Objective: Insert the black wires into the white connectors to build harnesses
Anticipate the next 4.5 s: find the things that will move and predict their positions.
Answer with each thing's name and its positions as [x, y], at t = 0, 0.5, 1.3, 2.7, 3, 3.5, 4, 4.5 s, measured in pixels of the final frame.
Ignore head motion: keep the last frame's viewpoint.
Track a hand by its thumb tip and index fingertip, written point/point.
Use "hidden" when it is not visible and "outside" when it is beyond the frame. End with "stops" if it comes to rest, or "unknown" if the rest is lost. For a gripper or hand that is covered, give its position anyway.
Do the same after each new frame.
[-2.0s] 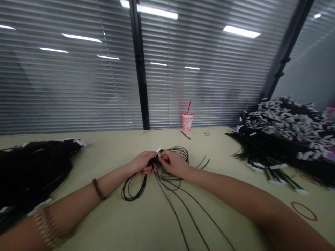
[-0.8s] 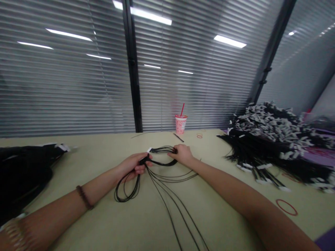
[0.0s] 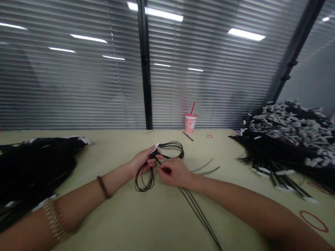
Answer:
black wire harness with white connectors: [154, 155] [155, 154] [160, 159] stops
left hand: [156, 147]/[160, 152] [157, 150]/[162, 151] [162, 152]/[167, 158] [161, 151]/[166, 155] [161, 151]/[166, 155] [162, 152]/[165, 158] stops
right hand: [160, 170]/[162, 175] [162, 163]/[160, 166] [162, 163]/[162, 163] [162, 161]/[161, 168] [161, 160]/[161, 166] [161, 161]/[159, 165] [161, 163]/[160, 165] [162, 166]/[163, 165]

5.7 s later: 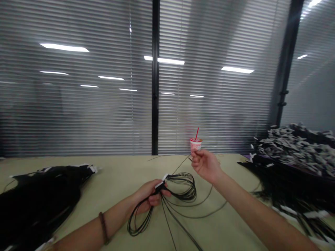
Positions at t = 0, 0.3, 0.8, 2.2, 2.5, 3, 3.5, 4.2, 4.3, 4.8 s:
black wire harness with white connectors: [160, 188] [160, 188] [159, 190] [158, 191] [159, 192] [160, 193] [160, 195] [160, 199] stops
left hand: [163, 180]/[166, 185] [162, 182]/[166, 186] [163, 179]/[164, 191] [165, 180]/[165, 192] [166, 180]/[166, 193] [167, 180]/[166, 194] [168, 180]/[167, 195] [170, 183]/[168, 200] stops
right hand: [196, 153]/[194, 151] [207, 140]/[205, 138] [180, 174]/[179, 179] [171, 194]/[173, 200] [171, 192]/[174, 199] [171, 193]/[175, 199] [172, 195]/[172, 199] [170, 196]/[171, 198] [170, 195]/[171, 198] [169, 194]/[170, 195]

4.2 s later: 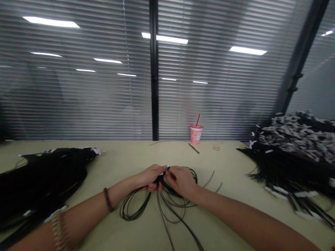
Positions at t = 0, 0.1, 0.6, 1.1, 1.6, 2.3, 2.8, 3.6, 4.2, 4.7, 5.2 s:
black wire harness with white connectors: [160, 178] [161, 178] [160, 178] [160, 173] [161, 173] [161, 170] [163, 170] [164, 172] [161, 171] [163, 173] [162, 175]
left hand: [169, 165]/[167, 180] [168, 164]/[167, 180] [168, 164]/[167, 179] [166, 161]/[167, 174] [167, 161]/[169, 173] [164, 160]/[169, 170] [164, 163]/[168, 170] [167, 164]/[172, 173] [166, 162]/[172, 167] [168, 165]/[169, 173] [169, 167]/[170, 174]
right hand: [169, 176]/[170, 178] [169, 176]/[170, 178] [169, 175]/[169, 176] [182, 169]/[186, 160] [180, 168]/[182, 168] [181, 166]/[185, 158] [166, 177]/[168, 180] [174, 176]/[173, 180] [214, 123]/[210, 124] [185, 148]/[186, 151] [174, 173]/[175, 178]

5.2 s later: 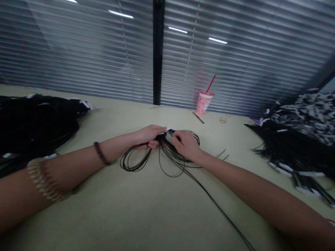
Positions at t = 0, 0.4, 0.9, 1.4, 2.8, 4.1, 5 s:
black wire harness with white connectors: [161, 137] [162, 138] [162, 139] [162, 138] [159, 130] [158, 132] [158, 135]
left hand: [170, 130]/[170, 137] [169, 130]/[170, 138] [170, 130]/[170, 139] [170, 129]/[168, 136] [162, 120]/[168, 127] [164, 124]/[166, 131] [164, 128]/[165, 134]
right hand: [174, 137]/[174, 142] [173, 138]/[173, 143] [172, 139]/[173, 143] [172, 140]/[176, 139] [169, 142]/[169, 143] [208, 94]/[200, 94] [173, 139]/[174, 143]

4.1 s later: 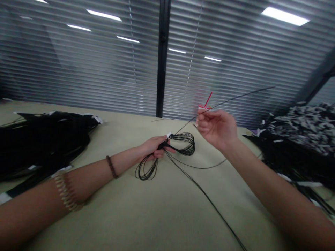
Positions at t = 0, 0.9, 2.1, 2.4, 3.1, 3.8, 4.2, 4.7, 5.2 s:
black wire harness with white connectors: [163, 144] [162, 146] [163, 147] [163, 148] [165, 154] [166, 150] [163, 145] stops
left hand: [168, 136]/[170, 143] [168, 140]/[168, 146] [169, 140]/[169, 148] [170, 141]/[169, 150] [173, 145]/[172, 154] [173, 141]/[171, 150] [168, 137]/[170, 144] stops
right hand: [206, 112]/[199, 113] [176, 150]/[177, 155] [176, 150]/[176, 155] [178, 151]/[178, 156] [175, 152]/[175, 155] [185, 144]/[193, 139] [188, 141]/[189, 135] [170, 156]/[169, 154] [171, 153]/[169, 154]

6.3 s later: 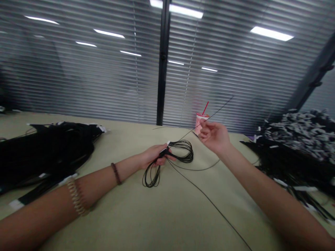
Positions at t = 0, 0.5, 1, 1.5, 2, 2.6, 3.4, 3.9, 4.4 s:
black wire harness with white connectors: [164, 152] [163, 155] [163, 157] [163, 156] [164, 158] stops
left hand: [168, 144]/[171, 152] [170, 147]/[170, 158] [170, 149]/[168, 159] [170, 149]/[167, 160] [172, 149]/[170, 160] stops
right hand: [207, 124]/[205, 120] [210, 120]/[211, 121] [178, 160]/[177, 164] [173, 163]/[176, 166] [175, 163]/[178, 167] [174, 163]/[178, 166] [174, 160]/[175, 161] stops

